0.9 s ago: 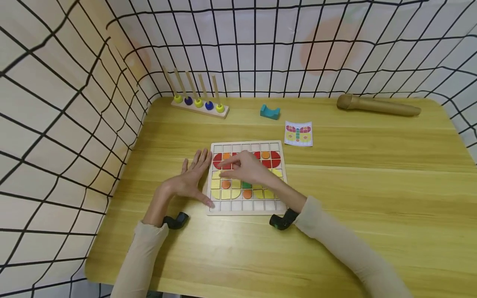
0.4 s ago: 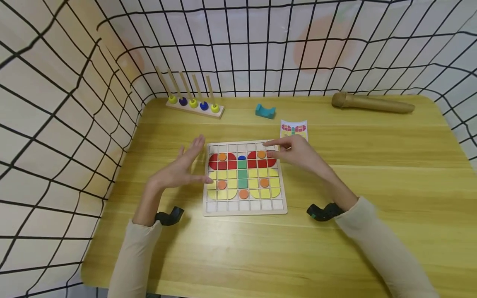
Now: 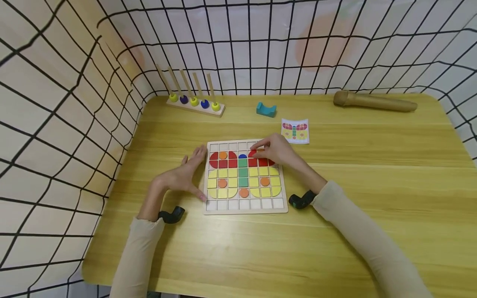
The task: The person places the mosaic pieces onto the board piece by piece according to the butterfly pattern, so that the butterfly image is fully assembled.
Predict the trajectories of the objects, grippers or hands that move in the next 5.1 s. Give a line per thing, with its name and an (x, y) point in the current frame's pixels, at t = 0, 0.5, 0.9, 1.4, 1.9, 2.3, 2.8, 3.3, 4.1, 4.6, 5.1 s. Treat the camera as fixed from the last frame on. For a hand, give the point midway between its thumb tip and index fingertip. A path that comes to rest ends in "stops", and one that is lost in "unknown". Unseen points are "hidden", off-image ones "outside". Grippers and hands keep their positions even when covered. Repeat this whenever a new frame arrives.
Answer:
right hand: (255, 152) (255, 154) (258, 153) (238, 187) (226, 194) (219, 194) (215, 194) (236, 177) (246, 178) (222, 175) (217, 173)

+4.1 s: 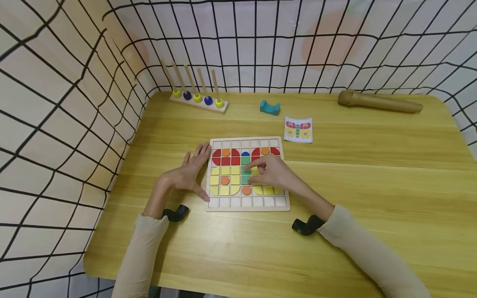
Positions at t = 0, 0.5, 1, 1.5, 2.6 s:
right hand: (248, 176) (224, 172) (220, 171) (220, 169) unknown

